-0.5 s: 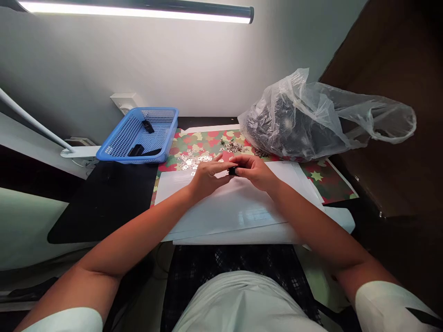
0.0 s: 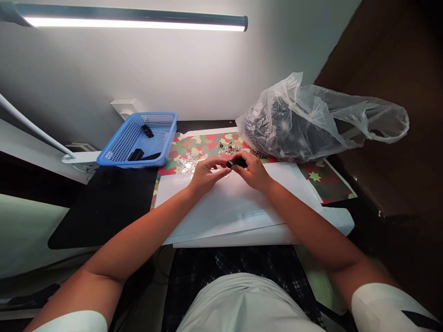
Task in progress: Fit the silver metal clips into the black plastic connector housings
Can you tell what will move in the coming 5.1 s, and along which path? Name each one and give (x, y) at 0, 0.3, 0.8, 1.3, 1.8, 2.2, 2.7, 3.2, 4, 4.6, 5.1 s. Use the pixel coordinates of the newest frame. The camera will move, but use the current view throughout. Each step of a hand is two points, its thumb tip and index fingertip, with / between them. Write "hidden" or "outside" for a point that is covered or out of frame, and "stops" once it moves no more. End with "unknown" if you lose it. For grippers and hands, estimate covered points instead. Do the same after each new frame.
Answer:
black plastic connector housing: (236, 163) (234, 163) (233, 162) (348, 101) hidden hidden hidden hidden hidden hidden hidden
black plastic connector housing: (136, 155) (136, 155) (136, 155) (136, 155) (136, 155) (136, 155) (131, 160) (212, 148) (223, 152) (206, 142) (218, 152)
small silver metal clip: hidden hidden hidden (222, 174) (222, 174) (220, 176) (223, 168) (229, 159) (235, 151) hidden hidden
left hand: (233, 169)/(230, 166) (231, 169)/(229, 164) (229, 166)/(228, 162) (226, 162)/(226, 151) (213, 153)/(218, 150) (208, 151)/(212, 148) (148, 141)/(137, 138) (214, 150)/(215, 138) (227, 156)/(229, 149) (210, 145)/(209, 137) (225, 155)/(225, 147)
right hand: (230, 166)/(231, 162) (228, 165)/(226, 157) (228, 163)/(225, 154) (351, 85)/(337, 97) (336, 82)/(332, 85) (223, 179)/(219, 180) (224, 171)/(226, 172) (230, 160)/(231, 157) (237, 146)/(239, 151) (230, 167)/(224, 161) (234, 165)/(229, 166)

